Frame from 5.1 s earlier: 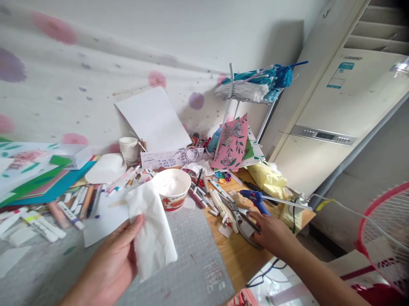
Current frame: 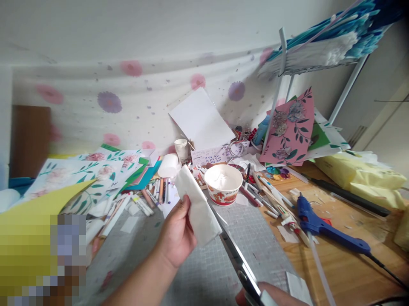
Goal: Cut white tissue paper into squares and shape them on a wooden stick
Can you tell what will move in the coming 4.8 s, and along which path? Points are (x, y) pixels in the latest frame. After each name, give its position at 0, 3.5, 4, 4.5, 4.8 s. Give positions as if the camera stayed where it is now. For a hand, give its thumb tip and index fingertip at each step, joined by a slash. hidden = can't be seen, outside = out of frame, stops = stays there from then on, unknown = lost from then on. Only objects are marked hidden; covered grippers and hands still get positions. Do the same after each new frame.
folded white tissue paper: (198, 208) (229, 248) (229, 246) (223, 235) (202, 226)
left hand: (190, 198)/(197, 192) (221, 226)/(223, 221) (222, 227)/(225, 218) (218, 213)/(220, 209) (200, 208)/(201, 203)

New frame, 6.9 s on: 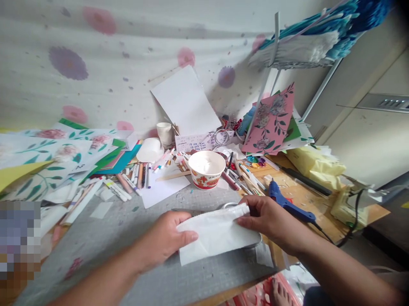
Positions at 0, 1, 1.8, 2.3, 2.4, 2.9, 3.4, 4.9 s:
folded white tissue paper: (217, 234) (223, 233) (217, 222) (209, 205) (205, 204) (193, 206) (190, 205) (209, 250)
left hand: (201, 235)/(197, 237) (193, 229)/(203, 221) (184, 216)/(188, 220) (191, 216)/(208, 212) (194, 213)/(203, 213) (188, 208)/(194, 208) (187, 204)/(189, 207) (211, 247)/(199, 261)
right hand: (233, 222)/(240, 218) (248, 228)/(244, 225) (250, 218)/(248, 224) (237, 213)/(235, 214) (231, 214)/(229, 215) (221, 217)/(209, 219) (223, 225)/(201, 223) (220, 213)/(224, 226)

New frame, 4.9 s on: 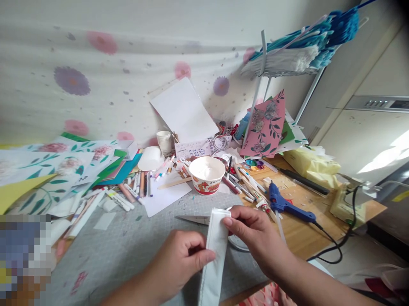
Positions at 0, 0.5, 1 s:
folded white tissue paper: (215, 255) (208, 239) (178, 205)
large silver scissors: (208, 221) (208, 221) (219, 224)
left hand: (217, 251)/(205, 267) (207, 228)/(208, 235) (171, 200)/(172, 195)
right hand: (223, 217)/(227, 229) (209, 246)/(219, 255) (235, 236)/(224, 230)

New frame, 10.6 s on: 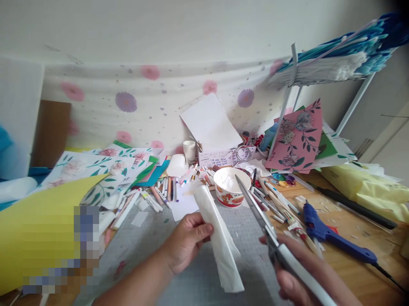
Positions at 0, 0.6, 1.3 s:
folded white tissue paper: (219, 236) (220, 246) (221, 255)
large silver scissors: hidden (256, 242) (252, 231)
left hand: (216, 229)/(221, 223) (218, 232)/(223, 232) (237, 262)/(228, 257)

